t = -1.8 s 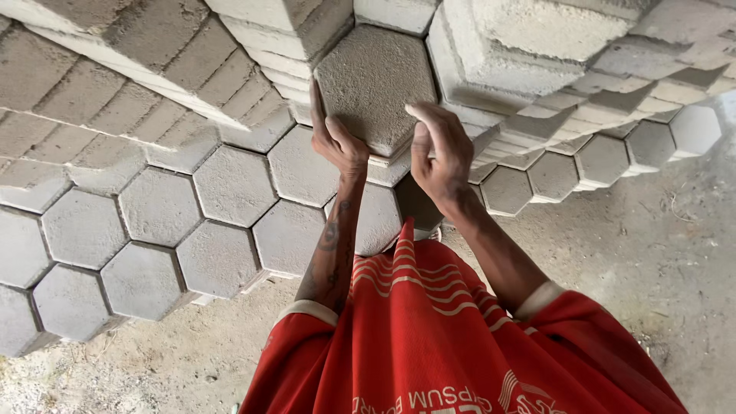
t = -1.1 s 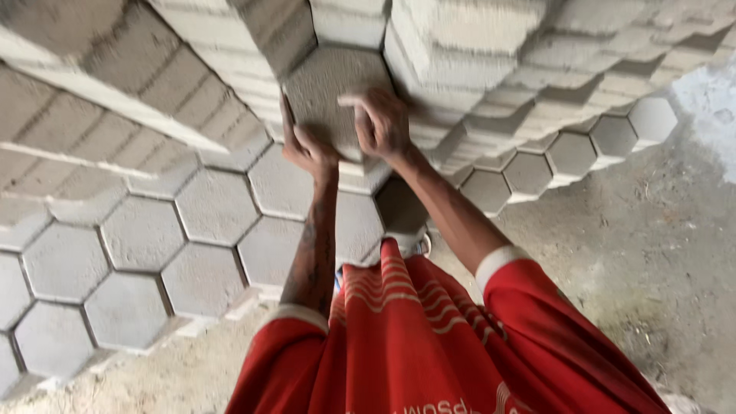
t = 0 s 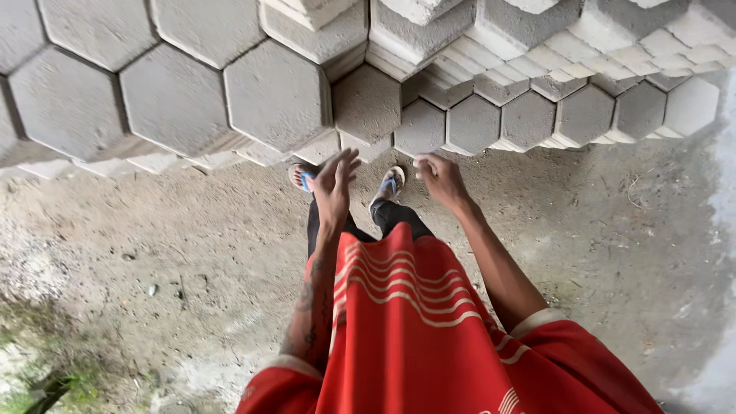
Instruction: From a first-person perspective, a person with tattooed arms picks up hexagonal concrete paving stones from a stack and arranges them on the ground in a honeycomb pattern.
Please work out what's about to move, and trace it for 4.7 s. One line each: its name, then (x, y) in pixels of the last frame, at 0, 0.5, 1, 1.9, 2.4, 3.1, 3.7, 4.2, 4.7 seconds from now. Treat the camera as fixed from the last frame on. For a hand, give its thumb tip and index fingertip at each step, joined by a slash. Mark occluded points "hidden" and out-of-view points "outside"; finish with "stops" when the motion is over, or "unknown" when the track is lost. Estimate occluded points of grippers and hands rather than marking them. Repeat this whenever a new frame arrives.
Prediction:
hexagonal concrete paver: (367, 103) (367, 103) (369, 122) (369, 132) (370, 130) (371, 142) (375, 148) outside outside
left hand: (344, 161)/(350, 147) (359, 158)/(360, 156) (346, 133)/(341, 136) (345, 148)/(333, 142) (343, 145)/(335, 136) (350, 144)/(337, 142) (335, 160)/(311, 131) outside outside
right hand: (420, 164)/(412, 159) (406, 108)/(409, 106) (376, 130)/(395, 136) (387, 129)/(399, 114) (388, 127)/(399, 109) (385, 144)/(406, 131) (413, 173)/(442, 131) outside outside

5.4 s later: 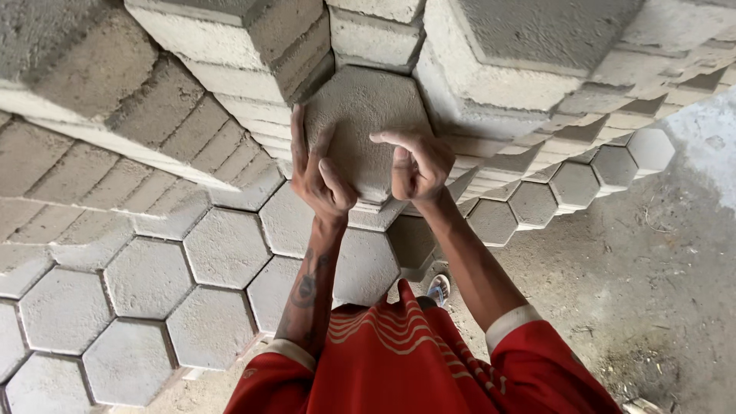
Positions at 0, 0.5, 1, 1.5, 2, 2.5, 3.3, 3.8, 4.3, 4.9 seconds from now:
hexagonal concrete paver: (366, 129) (355, 153) (362, 169) (358, 115) (368, 142) (364, 124) (363, 131) (363, 131) hidden hidden
left hand: (322, 168)/(337, 132) (313, 174)/(329, 140) (327, 169)/(289, 145) (316, 161)/(318, 115) (319, 176)/(289, 139) (322, 169)/(292, 140) (346, 214)/(300, 165) (387, 285)/(397, 273) (440, 285)/(441, 275) (421, 300)/(423, 298)
right hand: (396, 147)/(375, 138) (399, 153)/(378, 144) (405, 162)/(394, 161) (397, 142)/(377, 130) (433, 190)/(430, 173) (397, 187)/(407, 157) (403, 210)/(411, 178) (442, 261)/(447, 228) (498, 283)/(489, 268) (446, 250)/(449, 246)

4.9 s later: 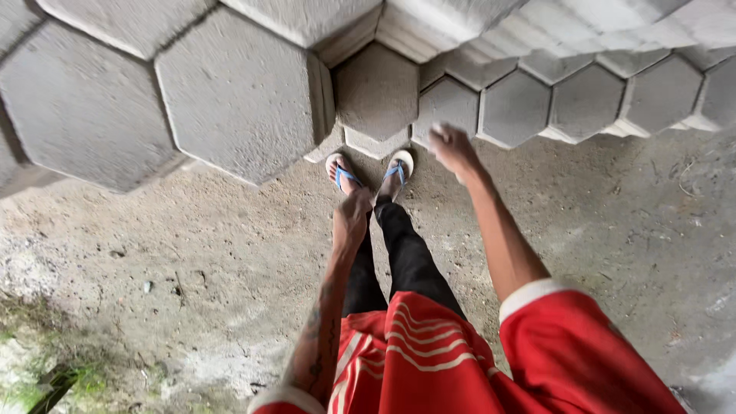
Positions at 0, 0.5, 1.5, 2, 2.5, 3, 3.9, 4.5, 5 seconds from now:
hexagonal concrete paver: (377, 91) (375, 97) (378, 120) (382, 129) (390, 151) (415, 287) hidden hidden hidden
left hand: (361, 194)/(366, 190) (361, 144)/(360, 138) (358, 142)/(352, 143) (357, 151)/(338, 144) (365, 175)/(345, 154) (346, 283)/(322, 237) unknown
right hand: (429, 132)/(438, 127) (401, 93)/(413, 110) (407, 113)/(415, 114) (410, 114)/(419, 97) (409, 150)/(427, 129) (486, 330)/(509, 250) unknown

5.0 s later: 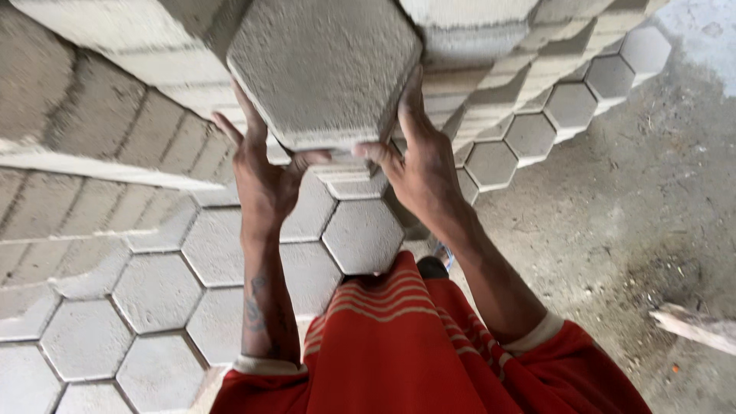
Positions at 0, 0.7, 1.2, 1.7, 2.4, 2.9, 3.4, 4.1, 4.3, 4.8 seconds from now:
hexagonal concrete paver: (324, 63) (327, 65) (340, 109) (347, 194) (327, 125) (314, 98) (317, 87) (310, 100) (310, 81) (318, 55)
left hand: (330, 156)/(231, 87) (279, 131)/(235, 81) (292, 119)/(236, 72) (313, 244)/(290, 227) (287, 217)/(228, 154) (298, 181)/(220, 127) (300, 151)/(230, 109) (282, 165)/(223, 123) (281, 159)/(227, 105) (268, 169)/(240, 104)
right hand: (354, 149)/(417, 72) (379, 149)/(426, 73) (386, 160)/(419, 101) unknown

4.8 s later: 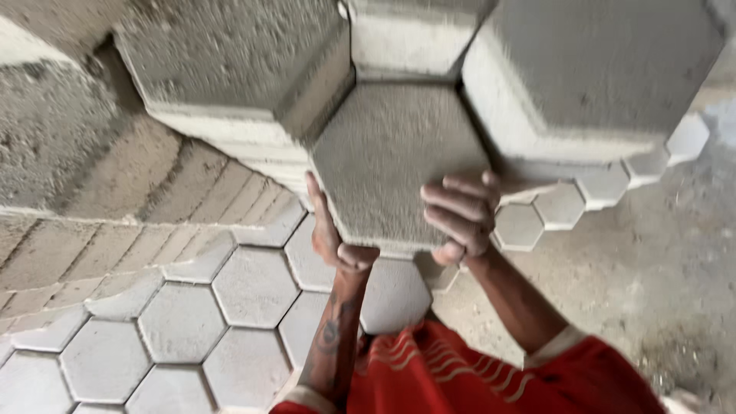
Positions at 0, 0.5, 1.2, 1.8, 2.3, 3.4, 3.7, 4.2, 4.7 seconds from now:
hexagonal concrete paver: (400, 163) (416, 190) hidden hidden hidden hidden hidden hidden hidden
hexagonal concrete paver: (435, 271) (435, 271) (435, 271) (435, 271) (435, 271) (439, 277) (443, 283) (509, 332) outside
left hand: (336, 262)/(317, 194) (342, 274)/(324, 212) (455, 349)/(462, 329) (441, 316)/(443, 313) (418, 310)/(416, 307) (420, 286)/(414, 297) (423, 291)/(412, 291) (468, 342)/(454, 328) (442, 376)/(411, 347)
right hand: (450, 258)/(429, 216) (467, 280)/(435, 226) (529, 300)/(518, 293) (455, 257)/(458, 254) (445, 292)/(447, 293) (441, 260)/(449, 259) (448, 264)/(451, 262) (531, 314)/(522, 297) (625, 369)/(610, 294)

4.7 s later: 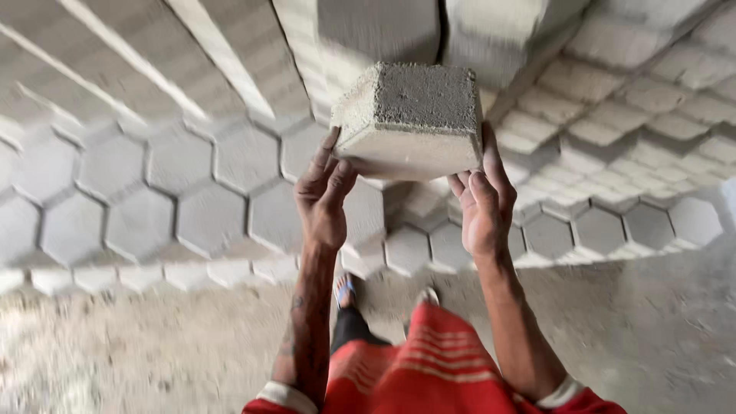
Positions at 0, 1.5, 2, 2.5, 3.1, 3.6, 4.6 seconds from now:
hexagonal concrete paver: (411, 124) outside outside hidden hidden hidden hidden
hexagonal concrete paver: (354, 213) (354, 213) (354, 213) (354, 213) (347, 208) (351, 229) (358, 231)
left hand: (344, 163)/(331, 136) (313, 6)/outside outside (312, 140)/(312, 119) (325, 231)/(332, 211) (327, 240)/(338, 221) (355, 204)/(359, 189)
right hand: (476, 174)/(489, 128) outside outside (376, 86)/(399, 57) (362, 207)/(375, 209) (341, 241)/(355, 249) (360, 244)/(367, 254)

